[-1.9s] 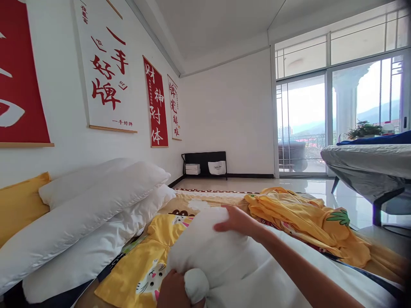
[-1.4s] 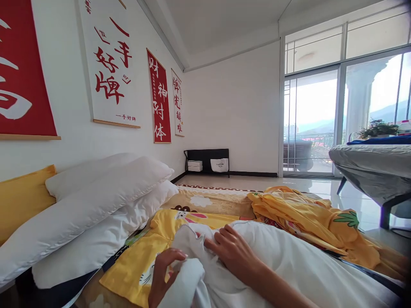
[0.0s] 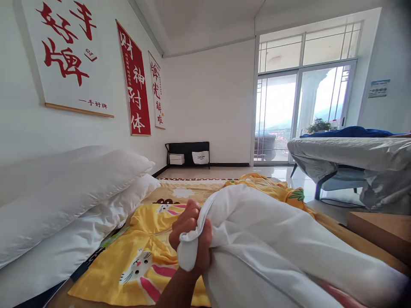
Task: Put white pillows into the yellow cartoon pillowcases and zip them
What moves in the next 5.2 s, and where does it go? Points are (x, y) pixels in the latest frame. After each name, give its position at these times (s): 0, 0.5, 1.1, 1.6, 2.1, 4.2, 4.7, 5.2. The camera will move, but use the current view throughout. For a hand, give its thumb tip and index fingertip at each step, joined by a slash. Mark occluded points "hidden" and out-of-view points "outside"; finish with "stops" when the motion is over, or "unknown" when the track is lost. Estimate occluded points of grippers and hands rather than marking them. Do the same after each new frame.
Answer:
white pillow with dark side band: (283, 248) (278, 269) (273, 273) (291, 280) (269, 227) (225, 225) (221, 227) (215, 233)
yellow rabbit pillowcase: (145, 252) (145, 252) (145, 252) (145, 252) (179, 254) (137, 241) (135, 246) (133, 247)
left hand: (204, 215)/(192, 240) (207, 212)/(201, 226) (188, 211)/(190, 210) (197, 224)/(195, 225) (186, 254)/(189, 249) (152, 225)/(159, 215) (155, 226)/(162, 214) (160, 225)/(165, 212)

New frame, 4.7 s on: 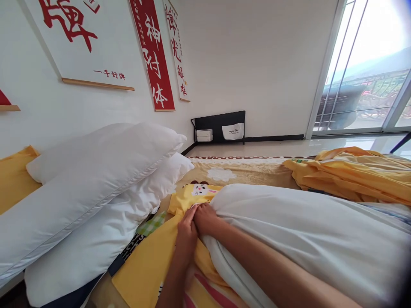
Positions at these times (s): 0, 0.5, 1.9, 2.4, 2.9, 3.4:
white pillow with dark side band: (308, 244) (297, 253) (372, 270) (362, 275) (387, 302) outside
yellow rabbit pillowcase: (167, 252) (165, 254) hidden (168, 242) (187, 240) (181, 249)
right hand: (195, 225)/(191, 216) (240, 208)/(235, 193) (212, 239)/(206, 237) (236, 212)/(229, 208) (253, 205)/(244, 195) outside/(239, 295)

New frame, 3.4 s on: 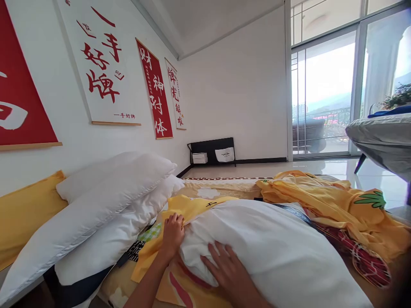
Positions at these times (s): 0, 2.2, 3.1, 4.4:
white pillow with dark side band: (270, 252) (267, 257) (321, 239) (303, 242)
yellow rabbit pillowcase: (170, 235) hidden (202, 213) (218, 226)
right hand: (211, 269)/(201, 257) (241, 220)/(247, 222) (261, 221)/(256, 232) (266, 190)/(265, 196)

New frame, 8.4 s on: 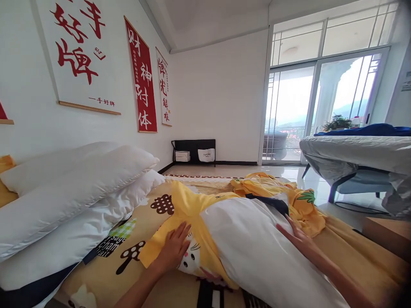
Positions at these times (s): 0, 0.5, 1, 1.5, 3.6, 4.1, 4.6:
white pillow with dark side band: (263, 244) (263, 241) (265, 228) (258, 235) hidden (236, 207) (198, 242)
yellow rabbit pillowcase: (186, 231) (181, 223) (181, 228) (179, 231) (158, 252) (182, 181) (187, 208)
left hand: (189, 241)/(192, 226) (219, 258)/(218, 255) (236, 264)/(226, 262) (234, 282)/(228, 263) (196, 210)/(197, 209) (210, 156)/(211, 165) (160, 235)/(156, 240)
right hand: (279, 224)/(280, 217) (247, 272)/(226, 249) (238, 227)/(221, 222) (234, 256)/(222, 237) unknown

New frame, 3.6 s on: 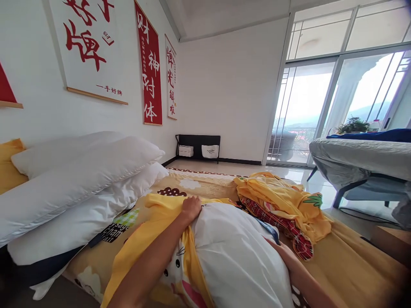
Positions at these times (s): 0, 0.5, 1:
white pillow with dark side band: hidden (245, 207) (201, 238)
yellow rabbit pillowcase: (161, 244) (189, 177) (190, 203)
left hand: (200, 206)/(200, 205) (219, 153)/(220, 162) (163, 228)/(159, 232)

